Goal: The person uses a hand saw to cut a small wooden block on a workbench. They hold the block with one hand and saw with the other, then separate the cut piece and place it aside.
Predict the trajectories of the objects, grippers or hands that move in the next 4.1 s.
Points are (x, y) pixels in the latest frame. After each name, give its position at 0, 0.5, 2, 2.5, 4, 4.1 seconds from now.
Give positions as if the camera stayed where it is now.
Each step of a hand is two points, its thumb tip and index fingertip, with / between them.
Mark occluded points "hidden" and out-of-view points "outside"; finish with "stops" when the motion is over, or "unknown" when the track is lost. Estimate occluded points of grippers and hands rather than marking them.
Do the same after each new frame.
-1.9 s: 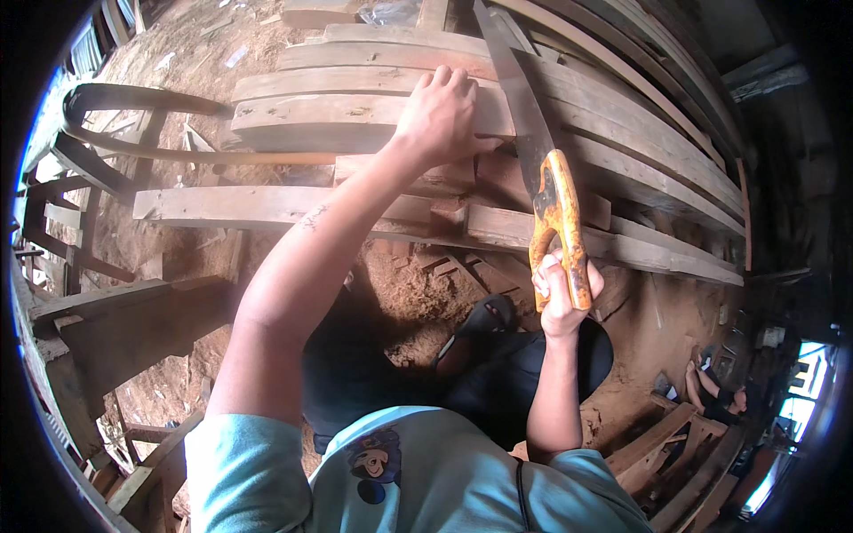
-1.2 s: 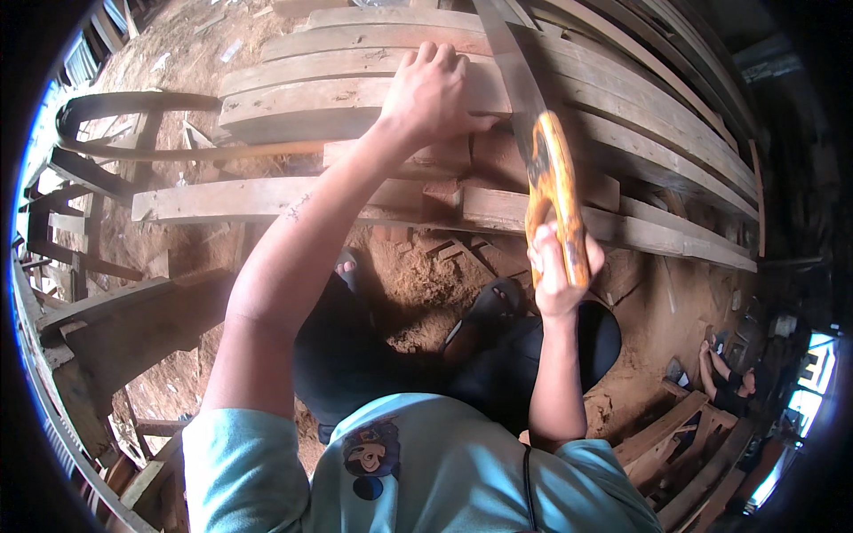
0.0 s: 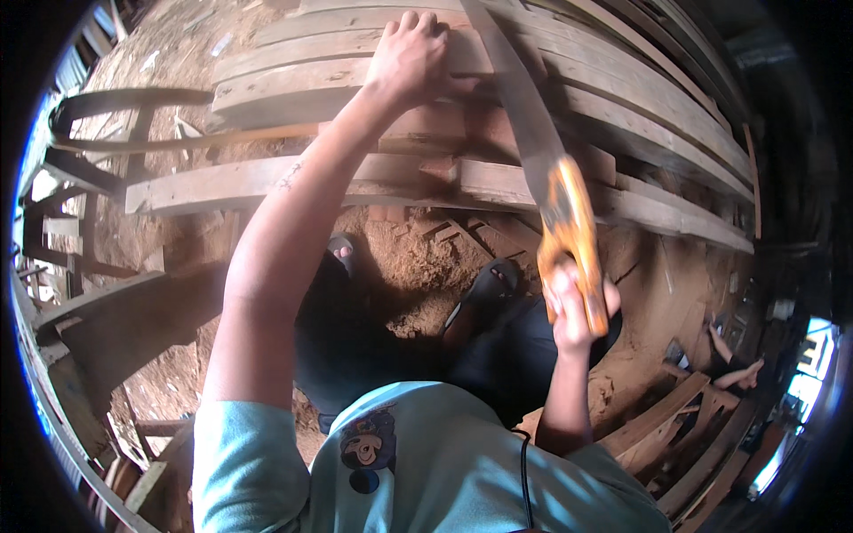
hand saw with yellow-orange handle: (549, 171) (550, 187) (556, 221) (543, 207) (548, 230) (550, 236)
left hand: (475, 83)/(441, 34) (473, 83)/(445, 33) (477, 82)/(441, 37) (474, 84)/(438, 32) (445, 46)/(414, 28) (445, 48)/(415, 31)
right hand: (561, 279)/(563, 279) (560, 303)/(561, 302) (559, 335)/(559, 332) (542, 322)/(543, 320) (556, 333)/(551, 337) (557, 342)/(554, 345)

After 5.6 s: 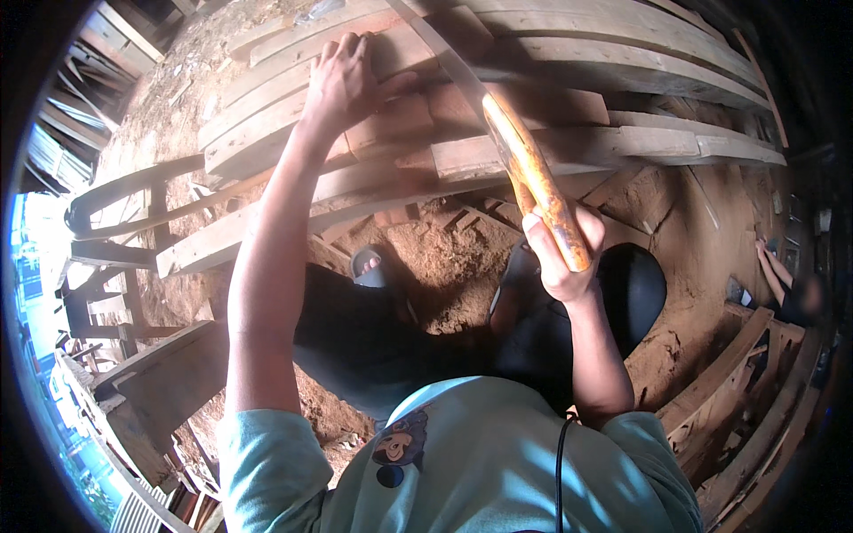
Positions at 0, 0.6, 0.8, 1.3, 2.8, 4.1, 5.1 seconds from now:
hand saw with yellow-orange handle: (498, 120) (500, 129) (531, 201) (533, 199) (541, 194) (551, 184) (518, 155)
left hand: (410, 76)/(371, 35) (412, 76)/(364, 44) (404, 78)/(362, 43) (409, 76)/(383, 35) (418, 73)/(365, 31) (428, 66)/(371, 29) (439, 81)/(398, 34)
right hand: (533, 233)/(538, 244) (528, 240)/(534, 251) (553, 305)/(555, 301) (550, 297)/(552, 294) (552, 294)/(553, 287) (571, 296)/(569, 291) (539, 255)/(535, 254)

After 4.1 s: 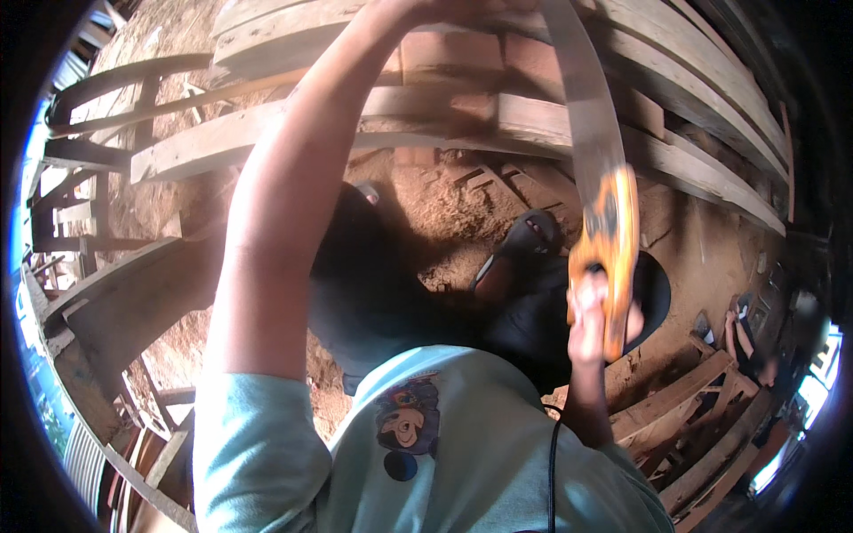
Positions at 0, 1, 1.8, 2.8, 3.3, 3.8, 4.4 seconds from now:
hand saw with yellow-orange handle: (602, 176) (586, 136) (581, 33) (584, 215) (579, 163) (586, 82) (606, 103)
left hand: (515, 15)/outside (526, 34)/outside (521, 26)/outside outside (502, 13)/outside (510, 25)/outside (510, 17)/outside
right hand: (589, 291)/(590, 286) (576, 242)/(572, 239) (577, 118)/(575, 127) (570, 328)/(575, 327) (566, 269)/(568, 264) (569, 176)/(568, 185) (598, 206)/(595, 212)

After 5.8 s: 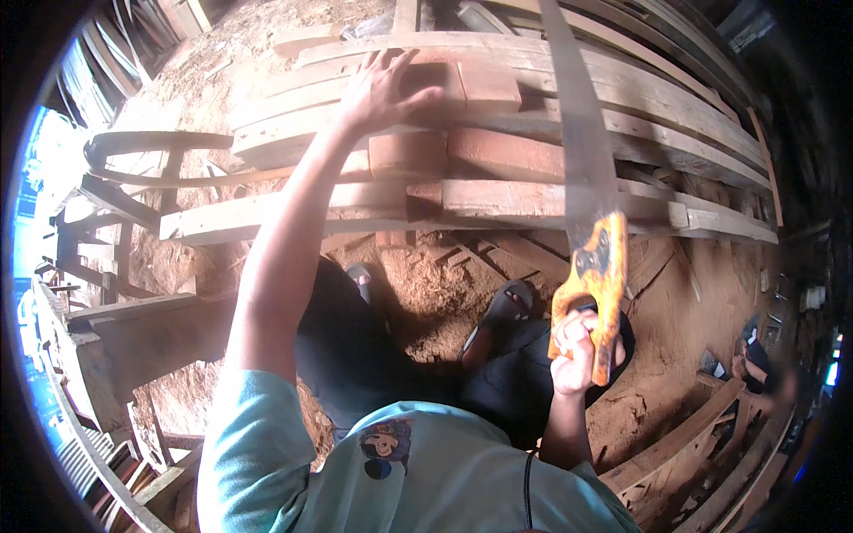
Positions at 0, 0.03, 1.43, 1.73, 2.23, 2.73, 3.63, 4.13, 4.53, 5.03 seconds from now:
hand saw with yellow-orange handle: (590, 200) (583, 189) (485, 126) (486, 123) (487, 123) (502, 160) (505, 234) (459, 226) (448, 173) (443, 208)
left hand: (435, 92)/(409, 50) (432, 82)/(409, 47) (433, 80)/(421, 70) (430, 91)/(423, 73) (428, 84)/(422, 73) (435, 79)/(427, 70) (413, 70)/(412, 64) (382, 86)/(377, 72) (396, 96)/(384, 95) (394, 93)/(391, 89)
right hand: (578, 329)/(574, 332) (573, 319)/(569, 319) (483, 215)/(488, 222) (491, 213)/(492, 219) (503, 215)/(504, 216) (505, 270)/(505, 269) (498, 340)/(503, 337) (469, 336)/(467, 334) (453, 285)/(456, 286) (447, 311)/(449, 308)

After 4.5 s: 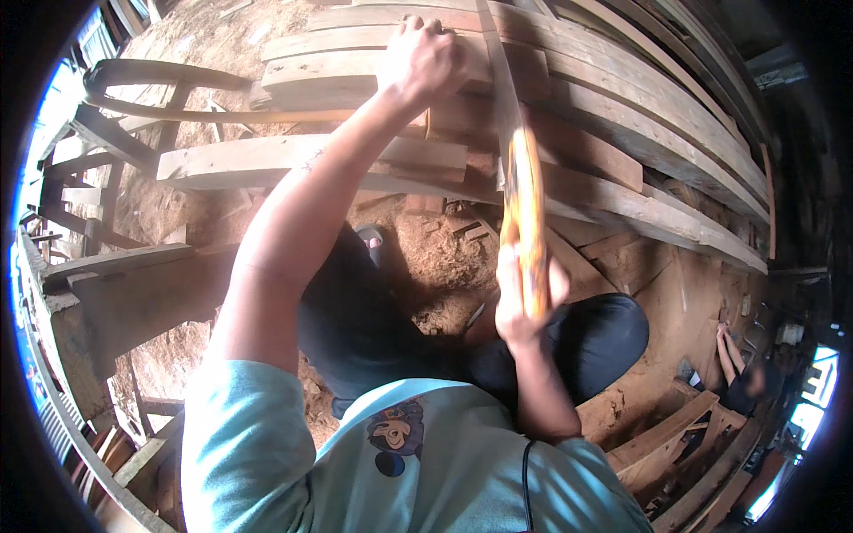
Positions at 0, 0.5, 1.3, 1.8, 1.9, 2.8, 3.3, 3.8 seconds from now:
hand saw with yellow-orange handle: (516, 147) (497, 180) (508, 208) (519, 203) (514, 136) (507, 122) (504, 87) (499, 150)
left hand: (458, 57)/(442, 54) (455, 54)/(450, 49) (455, 45)/(443, 44) (460, 43)/(451, 49) (454, 41)/(444, 48) (455, 35)/(442, 45) (449, 44)/(440, 46) (459, 41)/(451, 45)
right hand: (504, 262)/(506, 263) (486, 287)/(489, 284) (490, 304)/(494, 300) (498, 291)/(499, 286) (496, 222)/(495, 222) (497, 209)/(493, 211) (496, 167)/(501, 164) (506, 226)/(507, 222)

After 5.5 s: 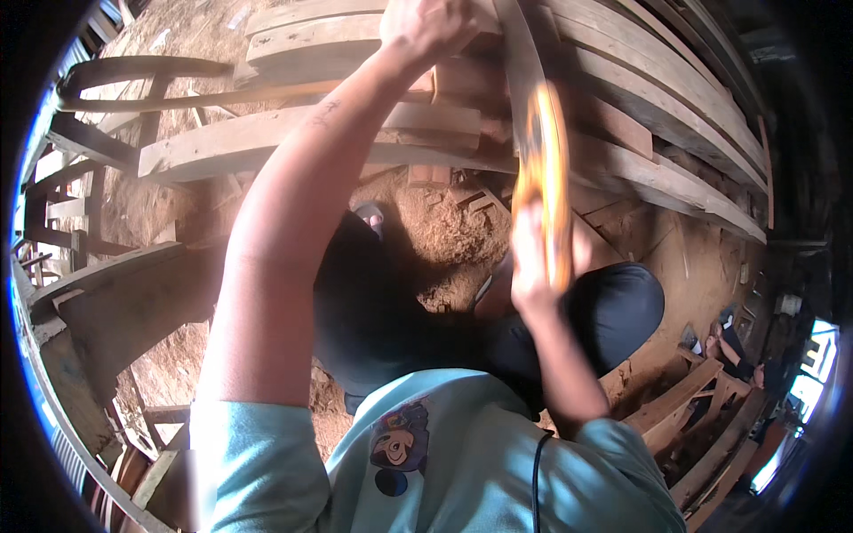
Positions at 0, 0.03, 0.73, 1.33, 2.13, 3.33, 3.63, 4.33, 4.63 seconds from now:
hand saw with yellow-orange handle: (537, 123) (538, 94) (540, 174) (531, 123) (538, 144) (539, 167) (538, 161) (552, 183) (544, 172)
left hand: (464, 14)/(456, 5) (460, 14)/(452, 5) outside/(460, 0) (471, 11)/(458, 2) (465, 15)/(455, 5) (473, 9)/outside outside stops
right hand: (522, 219)/(517, 226) (524, 181)/(519, 189) (515, 271)/(517, 263) (516, 222)/(518, 216) (516, 244)/(514, 238) (523, 239)/(523, 236) (533, 253)/(534, 245) (524, 258)/(528, 249) (526, 254)/(527, 242)

